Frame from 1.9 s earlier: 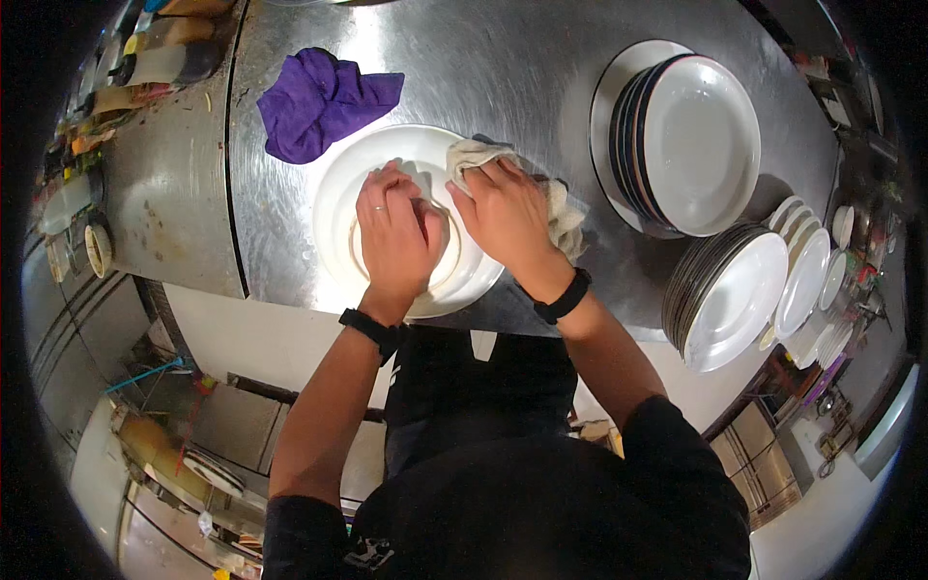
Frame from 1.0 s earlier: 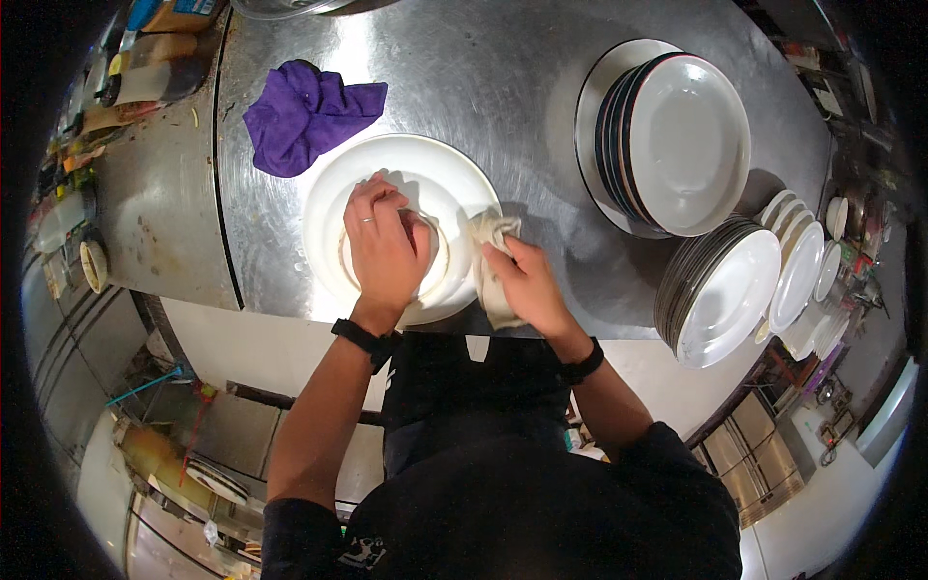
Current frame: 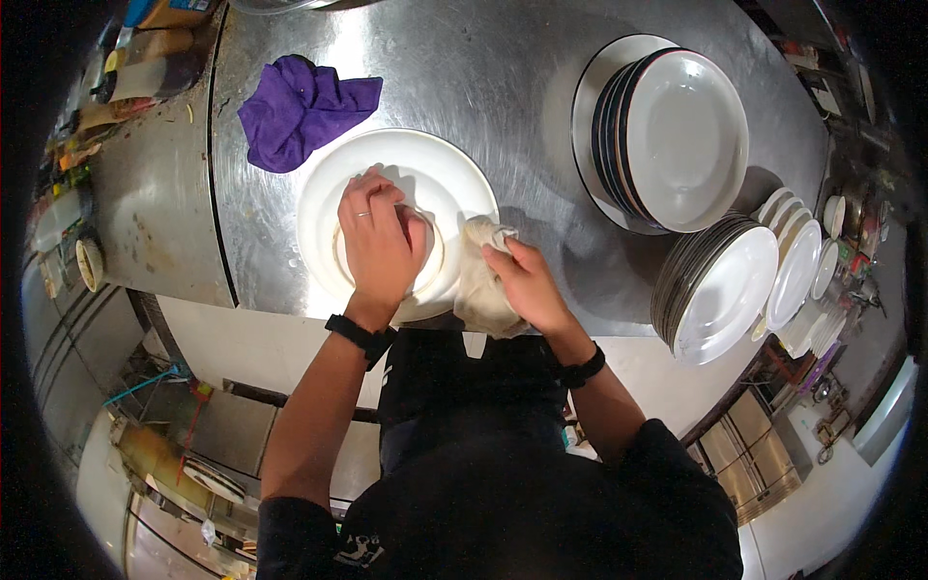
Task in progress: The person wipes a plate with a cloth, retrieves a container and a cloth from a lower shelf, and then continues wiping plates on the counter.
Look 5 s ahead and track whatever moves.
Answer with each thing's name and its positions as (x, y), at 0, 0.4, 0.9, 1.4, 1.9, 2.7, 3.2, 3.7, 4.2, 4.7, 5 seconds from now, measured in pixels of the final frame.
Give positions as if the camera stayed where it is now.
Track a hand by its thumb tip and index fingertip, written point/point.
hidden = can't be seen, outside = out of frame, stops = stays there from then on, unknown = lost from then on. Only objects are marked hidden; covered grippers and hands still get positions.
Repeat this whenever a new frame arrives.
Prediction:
beige cleaning cloth: (486, 275) (489, 262) (468, 162) (471, 203) (442, 191) (501, 206) (506, 216) (524, 233) (508, 212) (444, 123) (439, 134)
left hand: (401, 213)/(397, 196) (400, 214)/(395, 196) (408, 209)/(400, 189) (408, 216)/(397, 194) (411, 210)/(402, 188) (402, 212)/(400, 193) (402, 214)/(398, 194) (399, 211)/(396, 191) (406, 214)/(399, 190) (423, 211)/(411, 186) (421, 210)/(407, 186)
right hand: (481, 242)/(474, 248) (480, 233)/(475, 233) (444, 190)/(446, 182) (448, 202)/(458, 199) (414, 174)/(427, 172) (467, 175)/(481, 180) (471, 190)/(487, 196) (489, 223)/(505, 224) (474, 187)/(479, 183) (414, 146)/(425, 142) (416, 149)/(426, 142)

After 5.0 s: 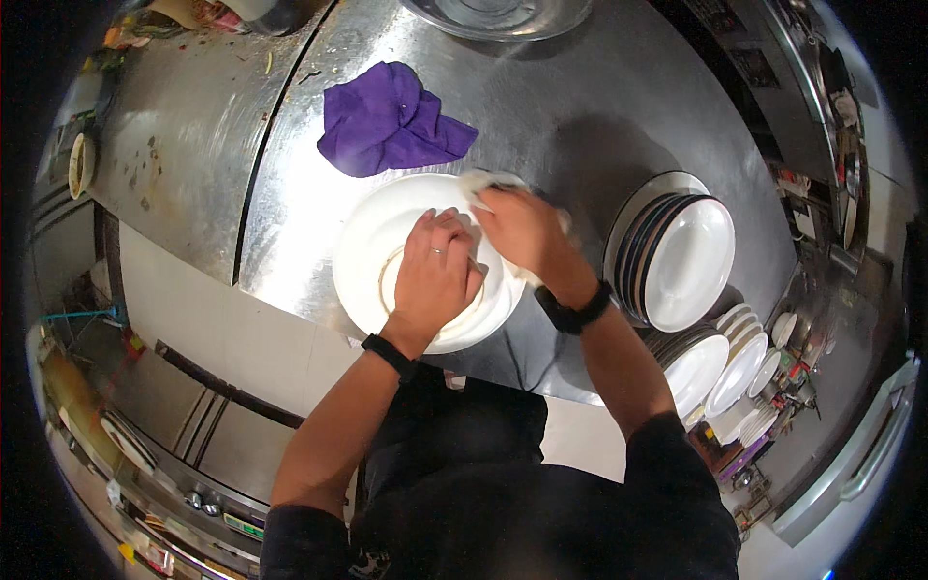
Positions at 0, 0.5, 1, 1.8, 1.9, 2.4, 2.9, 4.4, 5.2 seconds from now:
large white plate: (429, 262) (419, 266) (417, 266) (428, 263) (428, 264) (433, 269) (418, 278) (433, 313) (499, 369)
beige cleaning cloth: (500, 200) (428, 167) (449, 168) (475, 169) (528, 206) (536, 325) (462, 330) (341, 320) (434, 431)
left hand: (465, 261)/(465, 238) (478, 267)/(471, 245) (484, 266)/(478, 238) (470, 257)/(470, 232) (465, 259)/(466, 236) (459, 255)/(462, 235) (456, 344)/(447, 297) (355, 330)/(348, 317) (439, 400)/(444, 388)
right hand: (477, 206)/(485, 202) (424, 192)/(415, 185) (445, 195)/(440, 184) (462, 194)/(468, 191) (514, 221)/(517, 218) (507, 337)/(517, 331) (475, 369)/(460, 334) (461, 358)/(447, 315) (479, 427)/(482, 391)

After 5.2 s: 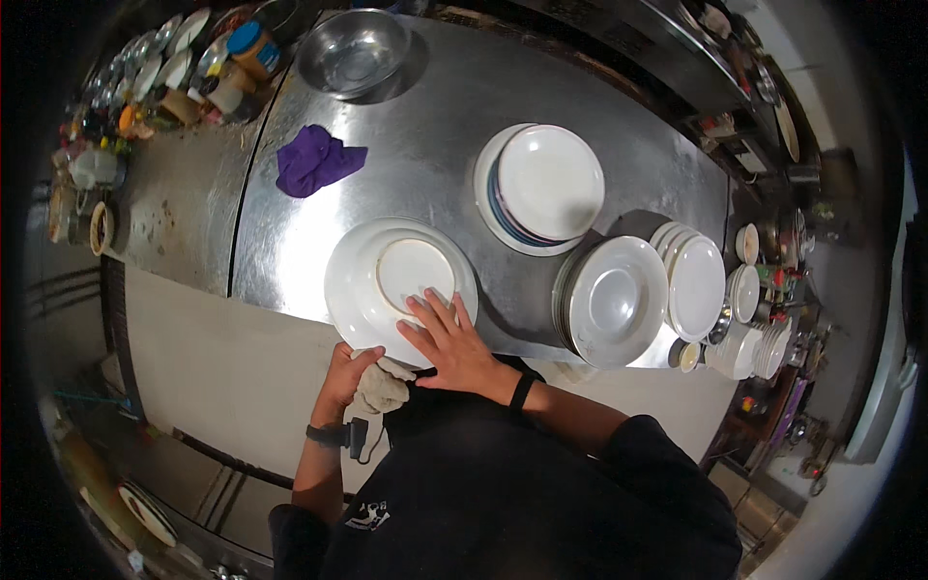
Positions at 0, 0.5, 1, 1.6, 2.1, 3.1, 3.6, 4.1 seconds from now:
large white plate: (402, 290) (472, 239) (469, 267) (619, 308) (615, 312) (623, 296) stops
beige cleaning cloth: (383, 386) (463, 318) (368, 346) (516, 344) (522, 349) (355, 399) (338, 400) (364, 339)
left hand: (379, 351)/(384, 344) (455, 273)/(456, 272) (336, 318)/(327, 307) (537, 326)/(534, 307) (545, 326)/(536, 317) (340, 376)/(338, 380) (320, 395)/(323, 397) (357, 336)/(353, 331)
right hand: (422, 375)/(402, 323) (495, 276)/(492, 234) (513, 270)/(507, 262) (641, 325)/(633, 317) (633, 327)/(625, 331) (645, 364)/(640, 372) (415, 386)/(427, 377) (381, 332)/(377, 311)

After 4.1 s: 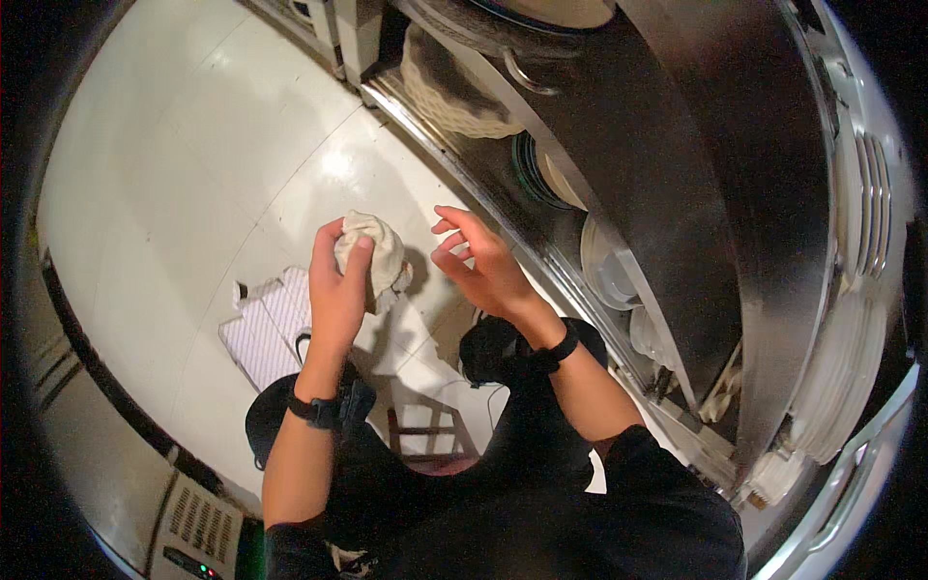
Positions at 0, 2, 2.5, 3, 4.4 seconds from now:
beige cleaning cloth: (371, 257) (685, 322) (664, 276) (652, 280) (557, 412)
clear plastic tub: (612, 435) (612, 435) (612, 435) (612, 435) (589, 430)
left hand: (361, 239)/(353, 225) (587, 287)/(605, 242) (605, 287)/(628, 238) (591, 291)/(611, 255) (554, 273)/(586, 236)
right hand: (428, 261)/(438, 213) (682, 328)/(688, 317) (646, 291)/(648, 278) (633, 289)/(641, 277) (568, 408)/(564, 412)

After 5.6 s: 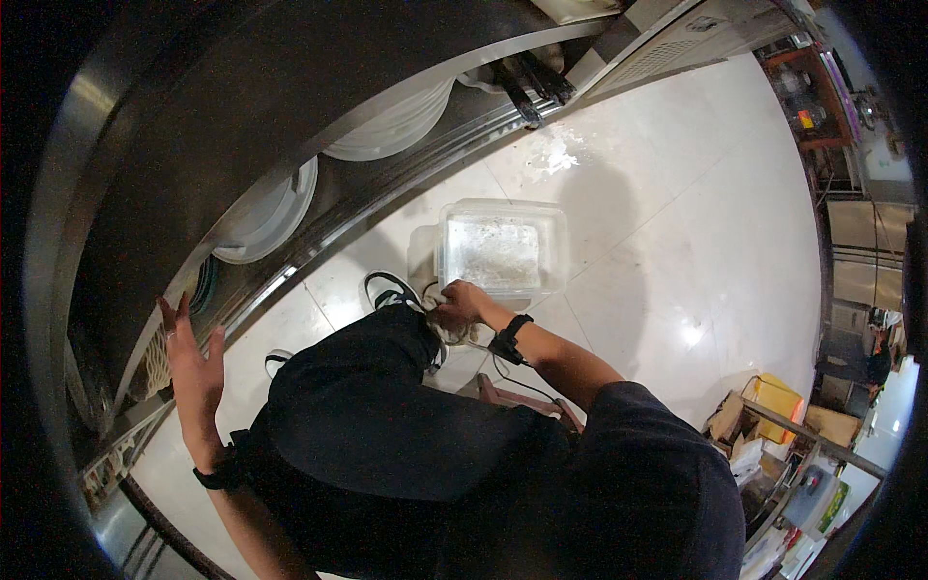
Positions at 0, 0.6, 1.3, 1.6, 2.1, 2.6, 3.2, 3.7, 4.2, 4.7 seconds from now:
beige cleaning cloth: (452, 319) (488, 247) (477, 267) (513, 255) (547, 266) (549, 283) (537, 269) (521, 257) stops
left hand: (206, 331)/(179, 298) (217, 330)/(187, 291) (216, 327)/(187, 293) (235, 292)/(213, 255) (552, 261)/(512, 240) (554, 254)/(539, 256) (527, 249)/(528, 245) (525, 239)/(516, 251) (526, 255)/(518, 259) (521, 250)/(513, 251)
right hand: (436, 307)/(444, 300) (480, 266)/(480, 255) (480, 279)/(487, 277) (524, 274)/(521, 273) (570, 247)/(546, 241) (558, 263)/(541, 261) (528, 305)/(517, 273) (518, 306)/(506, 285) (511, 300)/(508, 290) (515, 301)/(517, 295)

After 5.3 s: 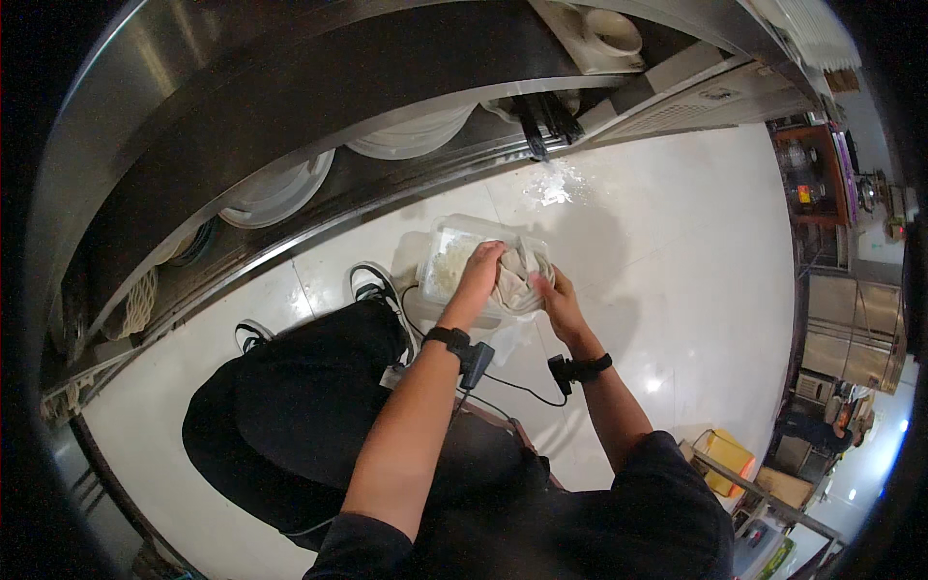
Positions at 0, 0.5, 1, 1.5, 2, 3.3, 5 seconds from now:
beige cleaning cloth: (521, 277) (549, 254) (516, 264) (503, 244) (575, 217) (521, 225) (503, 239)
left hand: (498, 245)/(501, 244) (526, 258)/(513, 255) (477, 214)/(464, 218) (451, 202)/(437, 201) (496, 283)/(500, 267) (427, 199)/(424, 176) (420, 221)/(410, 215)
right hand: (533, 274)/(526, 265) (587, 249)/(557, 235) (566, 254)/(559, 235) (562, 246)/(574, 235) (621, 219)/(595, 196) (620, 223)/(609, 209) (583, 249)/(589, 246)

